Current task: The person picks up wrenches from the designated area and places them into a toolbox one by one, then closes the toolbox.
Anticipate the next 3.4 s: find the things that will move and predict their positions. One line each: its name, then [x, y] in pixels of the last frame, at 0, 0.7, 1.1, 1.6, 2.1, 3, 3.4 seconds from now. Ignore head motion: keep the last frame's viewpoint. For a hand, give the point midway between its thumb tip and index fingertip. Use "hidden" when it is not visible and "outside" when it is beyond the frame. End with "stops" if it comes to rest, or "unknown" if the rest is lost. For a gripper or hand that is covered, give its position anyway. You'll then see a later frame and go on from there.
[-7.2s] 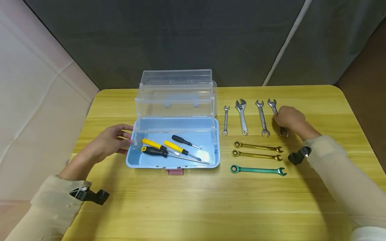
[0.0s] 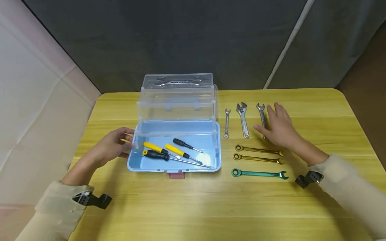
medium silver open-end wrench: [263, 120] [268, 120] [270, 119] [276, 114] [276, 112] [255, 79] [235, 69]
right hand: [252, 116] [263, 131] [264, 132] [270, 118] [272, 113] [253, 80] [235, 70]

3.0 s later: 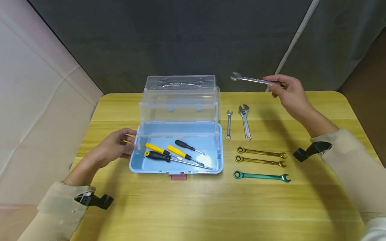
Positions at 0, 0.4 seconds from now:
medium silver open-end wrench: [258, 81] [238, 71]
right hand: [255, 82] [237, 72]

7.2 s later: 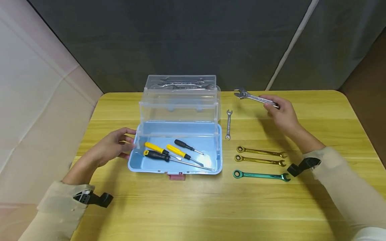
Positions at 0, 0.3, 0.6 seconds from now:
silver adjustable wrench: [256, 98] [251, 88] [238, 82]
right hand: [252, 101] [248, 91] [234, 84]

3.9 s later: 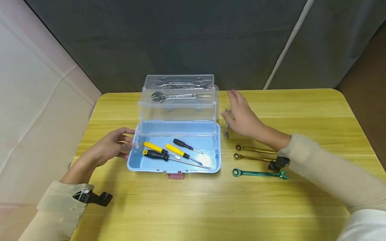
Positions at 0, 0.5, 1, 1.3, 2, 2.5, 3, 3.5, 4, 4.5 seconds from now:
small silver open-end wrench: [227, 125] [227, 125] [236, 118] [236, 118] [240, 113] [245, 111] [247, 103] [243, 86] [219, 86] [201, 92]
right hand: [217, 102] [219, 123] [235, 124] [235, 124] [238, 114] [241, 111] [245, 103] [243, 87] [219, 86] [199, 91]

